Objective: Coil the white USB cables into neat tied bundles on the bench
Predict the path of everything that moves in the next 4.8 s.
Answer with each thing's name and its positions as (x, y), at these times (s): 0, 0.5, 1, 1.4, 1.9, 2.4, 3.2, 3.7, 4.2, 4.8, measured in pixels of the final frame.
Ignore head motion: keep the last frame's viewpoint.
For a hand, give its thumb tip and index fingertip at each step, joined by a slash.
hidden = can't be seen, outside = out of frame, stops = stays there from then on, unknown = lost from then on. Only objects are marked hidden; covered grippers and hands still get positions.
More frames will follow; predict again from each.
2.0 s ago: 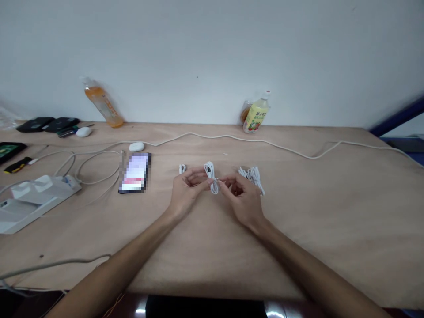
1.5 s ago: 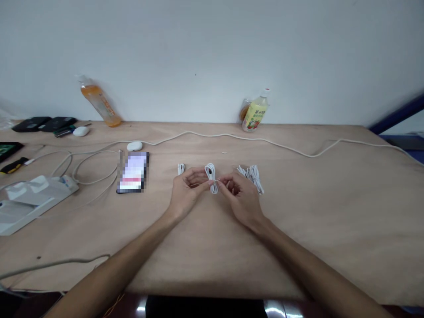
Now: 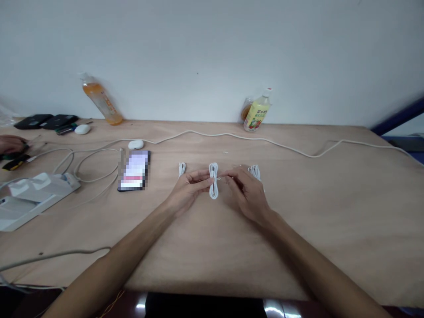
coiled white USB cable: (214, 180) (214, 180) (212, 181) (207, 191) (207, 189) (209, 194) (201, 182) (201, 184) stops
white twist tie: (219, 178) (218, 180) (218, 181) (213, 187) (214, 187) (220, 186) (221, 173) (220, 175) (218, 179) (218, 184)
left hand: (217, 180)/(218, 172) (218, 181)/(216, 172) (214, 180)/(214, 171) (214, 176)/(218, 178) (215, 175)/(221, 175) (219, 181)/(227, 178) (210, 170)/(211, 169) (207, 183)/(214, 174) (214, 180)/(217, 182) (216, 183)/(218, 188)
right hand: (226, 178)/(219, 179) (218, 181)/(218, 185) (218, 182)/(217, 186) (215, 190)/(212, 195) (213, 188)/(211, 193) (215, 186)/(215, 193) (227, 175)/(226, 179) (223, 174)/(225, 179) (222, 178)/(221, 177) (222, 180)/(218, 184)

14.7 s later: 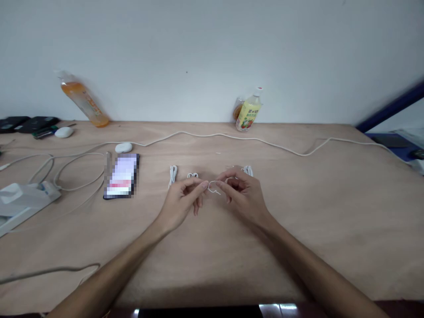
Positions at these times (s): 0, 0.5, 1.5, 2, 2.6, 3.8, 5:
white twist tie: (213, 185) (206, 180) (210, 186) (205, 183) stops
left hand: (211, 184)/(210, 195) (210, 183)/(207, 187) (214, 189)/(209, 198) (213, 188)/(201, 196) (213, 187)/(202, 197) (208, 189)/(198, 198) (213, 188)/(205, 198)
right hand: (214, 181)/(218, 184) (211, 182)/(209, 187) (208, 189)/(214, 198) (206, 187)/(211, 193) (207, 187)/(211, 193) (211, 189)/(206, 192) (212, 188)/(207, 192)

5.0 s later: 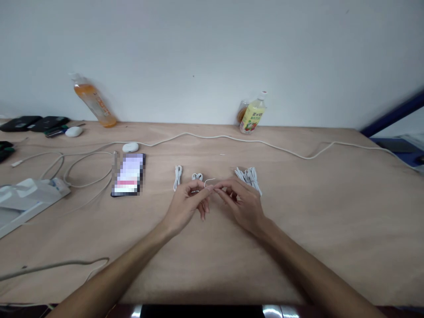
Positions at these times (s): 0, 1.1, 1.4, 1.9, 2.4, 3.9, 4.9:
left hand: (219, 187)/(210, 197) (219, 187)/(208, 199) (217, 187)/(208, 199) (217, 188)/(209, 196) (219, 191)/(212, 198) (216, 184)/(211, 188) (221, 192)/(214, 196)
right hand: (217, 188)/(213, 191) (215, 188)/(213, 191) (219, 187)/(213, 191) (214, 189)/(212, 189) (216, 189)/(217, 191) (222, 181)/(221, 185) (216, 186)/(218, 191)

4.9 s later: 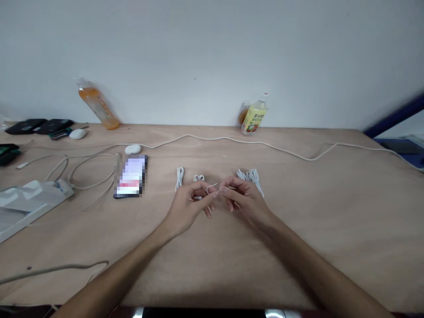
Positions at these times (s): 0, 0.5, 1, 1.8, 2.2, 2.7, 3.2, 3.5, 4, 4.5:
left hand: (224, 194)/(216, 198) (223, 194)/(216, 199) (223, 193)/(217, 198) (224, 191)/(216, 199) (223, 192)/(216, 199) (223, 191)/(217, 198) (219, 185)/(216, 194) (217, 184)/(217, 193) (216, 183)/(214, 189) (215, 183)/(217, 187)

